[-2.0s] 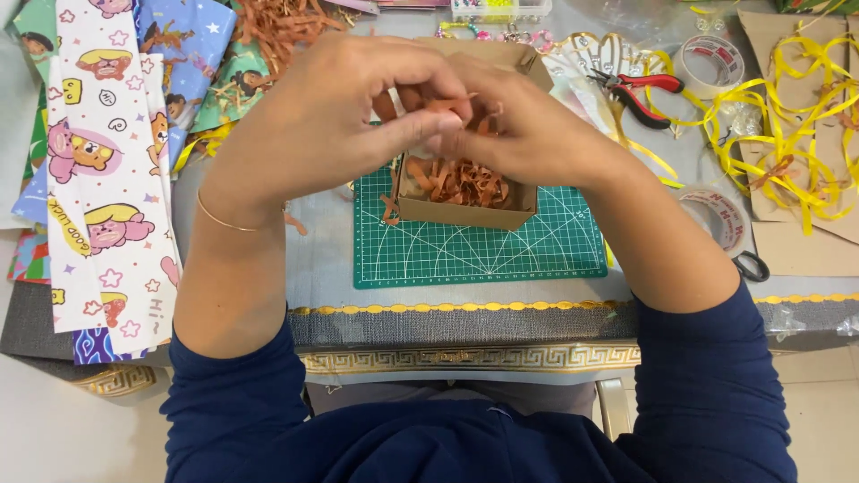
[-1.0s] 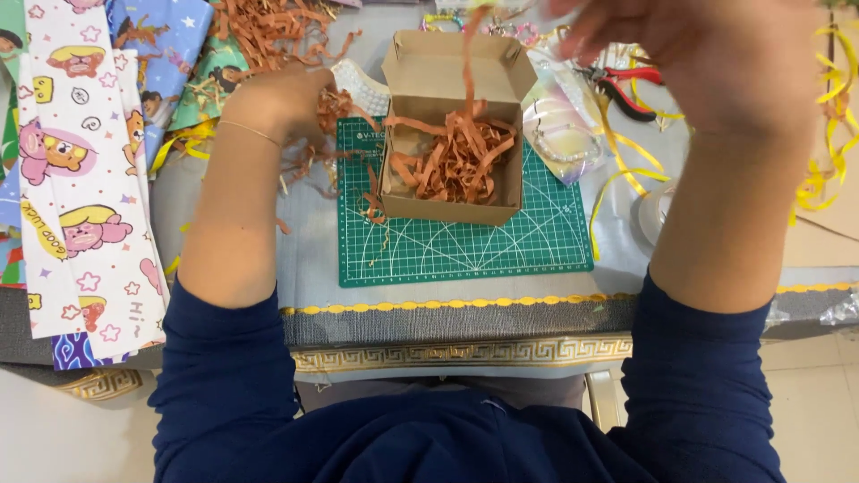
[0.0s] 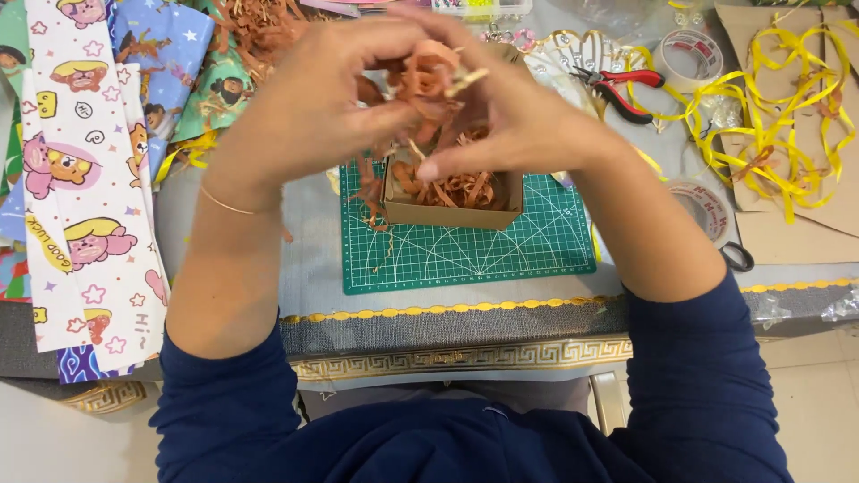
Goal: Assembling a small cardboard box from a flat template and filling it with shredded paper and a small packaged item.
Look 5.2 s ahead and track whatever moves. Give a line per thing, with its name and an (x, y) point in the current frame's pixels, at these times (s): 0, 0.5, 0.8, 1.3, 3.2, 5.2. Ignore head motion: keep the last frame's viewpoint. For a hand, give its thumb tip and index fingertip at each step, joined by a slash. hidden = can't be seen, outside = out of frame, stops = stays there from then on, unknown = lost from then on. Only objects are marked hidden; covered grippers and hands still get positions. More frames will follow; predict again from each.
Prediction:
bunch of brown shredded paper: (427, 87) (433, 124) (451, 158) (415, 169) (448, 165) (448, 165)
left hand: (431, 103)/(452, 78) (424, 148)/(439, 109) (419, 163)/(444, 95) (335, 214)/(336, 105) (305, 195)/(243, 127) unknown
right hand: (421, 174)/(401, 68) (497, 148)/(521, 157) (495, 118)/(482, 100) (455, 186)/(423, 168) (473, 156)/(467, 116) (477, 142)/(475, 140)

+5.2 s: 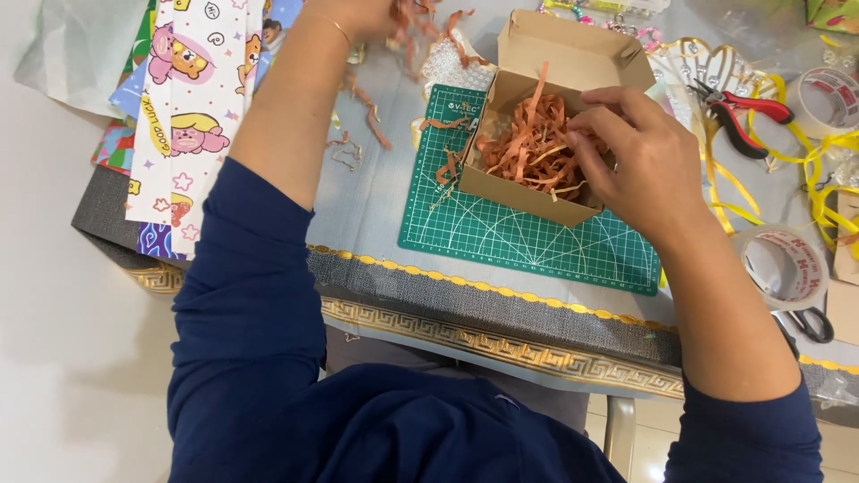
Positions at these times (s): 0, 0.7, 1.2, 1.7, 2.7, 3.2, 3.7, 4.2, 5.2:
bunch of brown shredded paper: (533, 145) (533, 145) (533, 145) (532, 146) (548, 142) (560, 148) (541, 152) (551, 147) (556, 141)
right hand: (579, 130)/(577, 127) (605, 103)/(606, 91) (671, 82)/(644, 79) (550, 184)/(560, 196) (671, 98)/(622, 106) (613, 150)/(585, 155) (536, 207)/(566, 201) (676, 95)/(642, 120) (580, 158)/(554, 172)

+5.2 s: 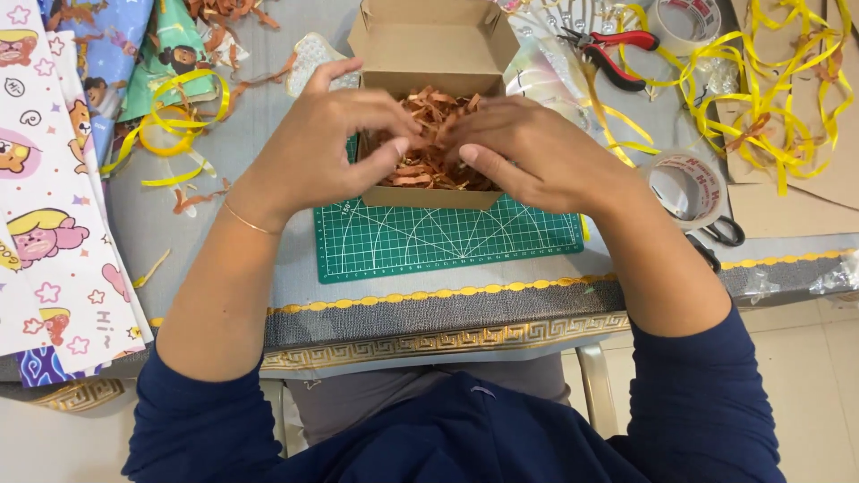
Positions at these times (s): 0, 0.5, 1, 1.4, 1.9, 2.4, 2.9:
packaged beaded phone strap: (544, 78) (544, 78) (535, 95) (550, 84) (543, 73) (453, 153) (437, 153)
left hand: (405, 143)/(415, 150) (428, 156)/(418, 146) (427, 149)/(408, 150) (373, 97)/(389, 124) (376, 71)/(366, 46) (403, 96)/(360, 15) (402, 105)/(418, 64)
right hand: (463, 149)/(448, 164) (585, 26)/(568, 18) (516, 104)/(543, 42) (555, 41)/(559, 41) outside/(572, 8) (509, 83)/(561, 65) (494, 108)/(493, 86)

